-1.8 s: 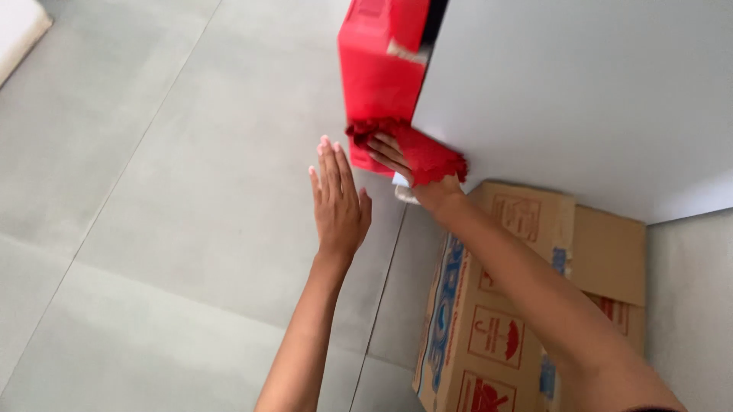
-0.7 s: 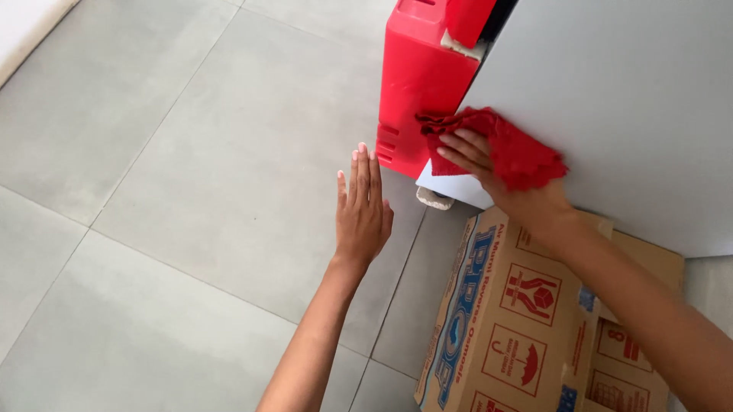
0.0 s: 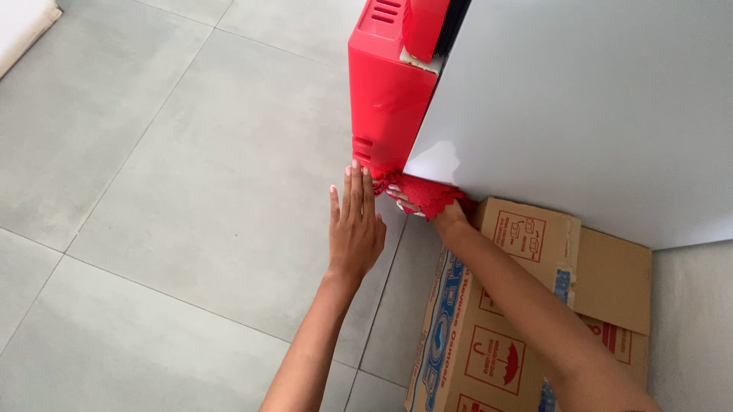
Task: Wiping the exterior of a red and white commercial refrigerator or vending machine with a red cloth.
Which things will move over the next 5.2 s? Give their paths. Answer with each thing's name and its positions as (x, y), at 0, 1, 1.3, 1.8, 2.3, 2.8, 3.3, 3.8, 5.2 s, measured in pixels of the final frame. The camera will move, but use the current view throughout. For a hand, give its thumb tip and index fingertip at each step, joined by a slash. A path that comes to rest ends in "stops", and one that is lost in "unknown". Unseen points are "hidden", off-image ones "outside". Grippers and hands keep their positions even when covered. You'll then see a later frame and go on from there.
red cleaning cloth: (424, 192) (465, 175) (687, 141) hidden hidden hidden hidden hidden hidden
left hand: (374, 216)/(362, 170) (463, 169)/(409, 128) (714, 90)/(654, 62) unknown
right hand: (446, 222)/(430, 201) (483, 175)/(469, 141) (722, 166)/(697, 118) unknown

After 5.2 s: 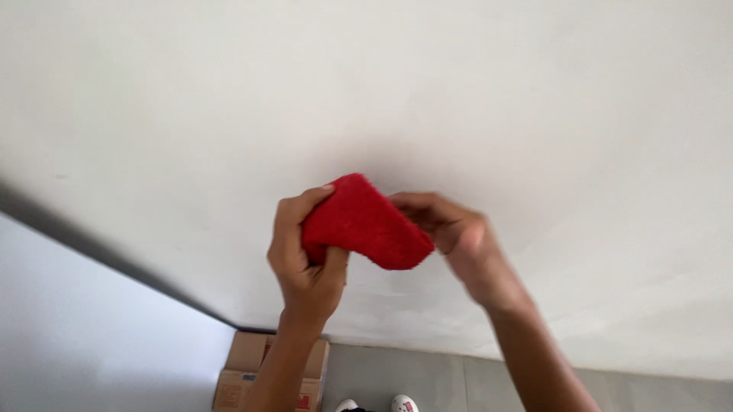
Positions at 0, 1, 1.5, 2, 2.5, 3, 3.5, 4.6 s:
red cleaning cloth: (364, 223) (461, 255) (470, 257) (441, 289) (440, 307) (464, 325) (459, 324) (431, 314)
left hand: (328, 229)/(324, 190) (445, 237)/(423, 187) (435, 245)/(425, 224) (421, 251)/(423, 240) (430, 266)/(434, 253) (468, 285)/(465, 286) (460, 279)/(458, 287) (367, 243)/(364, 249)
right hand: (467, 220)/(397, 202) (500, 222)/(473, 225) (497, 251)/(479, 229) (491, 274)/(464, 262) (491, 302)/(461, 285) (504, 323)/(487, 303) (497, 327)/(477, 300) (475, 311)/(448, 284)

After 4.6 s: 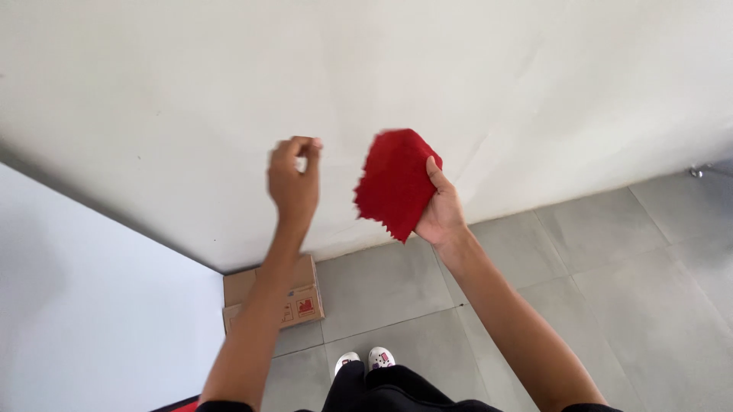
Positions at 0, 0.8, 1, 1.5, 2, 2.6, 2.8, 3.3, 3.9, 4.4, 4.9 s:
red cleaning cloth: (396, 183) (273, 187) (265, 183) (92, 159) (2, 185) (88, 118) (121, 130) (181, 120) (184, 129) (204, 122) (233, 105)
left hand: (318, 142)/(319, 151) outside outside outside outside (99, 108)/outside (93, 115)/(54, 96) (126, 106)/(165, 113) (125, 97)/(132, 101) (145, 81)/(151, 87) outside/(11, 129)
right hand: (428, 160)/(401, 156) (293, 160)/(257, 168) (280, 155)/(248, 166) (79, 164)/(95, 180) outside (95, 64)/(68, 78) (122, 67)/(104, 86) (181, 59)/(161, 75) (221, 89)/(205, 102) (225, 88)/(221, 96) (228, 89)/(212, 94)

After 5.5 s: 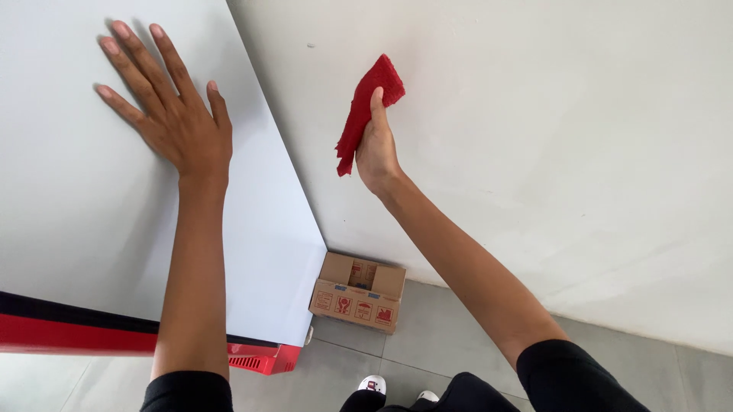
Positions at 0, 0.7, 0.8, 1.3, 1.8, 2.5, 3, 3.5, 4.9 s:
red cleaning cloth: (366, 110) (374, 105) (369, 104) (212, 100) (224, 87) (419, 115) (558, 219) (497, 299) (158, 166)
left hand: (213, 79)/(156, 35) (214, 87)/(154, 54) (217, 90)/(158, 59) (154, 108)/(123, 66) (165, 110)/(133, 65) (388, 116)/(386, 76) (497, 184)/(477, 189) (398, 201)/(395, 205) (308, 175)/(317, 153)
right hand: (385, 91)/(349, 106) (392, 86)/(358, 95) (389, 83)/(352, 95) (225, 111)/(215, 123) (207, 75)/(215, 80) (450, 89)/(419, 84) (589, 207)/(564, 190) (519, 297)/(497, 280) (140, 238)/(186, 171)

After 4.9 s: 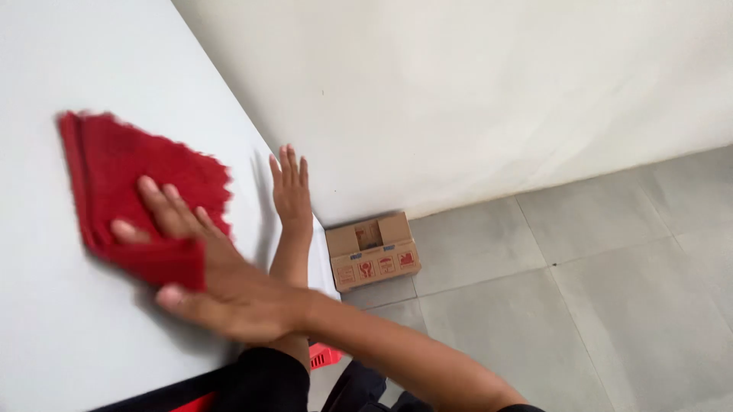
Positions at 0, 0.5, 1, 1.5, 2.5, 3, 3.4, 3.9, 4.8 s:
red cleaning cloth: (147, 195) (226, 136) (223, 166) (110, 169) (367, 83) (152, 125) (219, 145) (190, 113) (212, 159)
left hand: (275, 167)/(272, 142) (288, 197)/(296, 160) (315, 214)/(338, 180) (328, 217)/(356, 182) (316, 112)/(335, 115) (253, 133)/(267, 131) (271, 144)/(276, 145) (296, 166)/(258, 140) (269, 187)/(260, 154)
right hand: (173, 273)/(173, 193) (206, 179)/(244, 148) (198, 196)/(227, 193) (99, 248)/(100, 159) (396, 65)/(350, 66) (120, 191)/(141, 148) (192, 110)/(213, 128) (144, 120)/(178, 99) (182, 162)/(215, 160)

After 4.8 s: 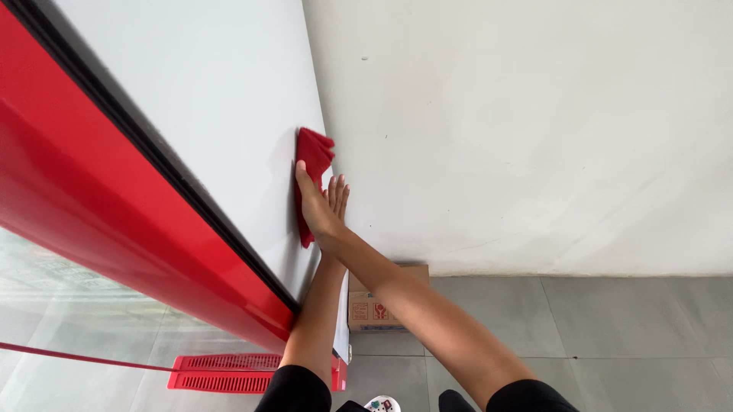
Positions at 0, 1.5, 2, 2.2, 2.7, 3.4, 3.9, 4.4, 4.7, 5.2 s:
red cleaning cloth: (312, 174) (300, 126) (299, 140) (301, 132) (288, 127) (408, 138) (325, 121) (315, 107) (298, 74) (329, 156)
left hand: (338, 209)/(339, 180) (343, 201)/(342, 177) (347, 193)/(345, 173) (355, 186)/(356, 162) (370, 171)/(381, 159) (380, 146)/(382, 148) (368, 141)/(364, 146) (358, 186)/(349, 162) (358, 186)/(349, 171) (359, 206)/(353, 189)
right hand: (297, 170)/(309, 176) (301, 142)/(296, 147) (280, 146)/(294, 143) (287, 134)/(295, 139) (284, 138)/(281, 116) (421, 128)/(402, 130) (320, 170)/(317, 154) (292, 98)/(302, 82) (292, 74)/(297, 71) (318, 138)/(328, 135)

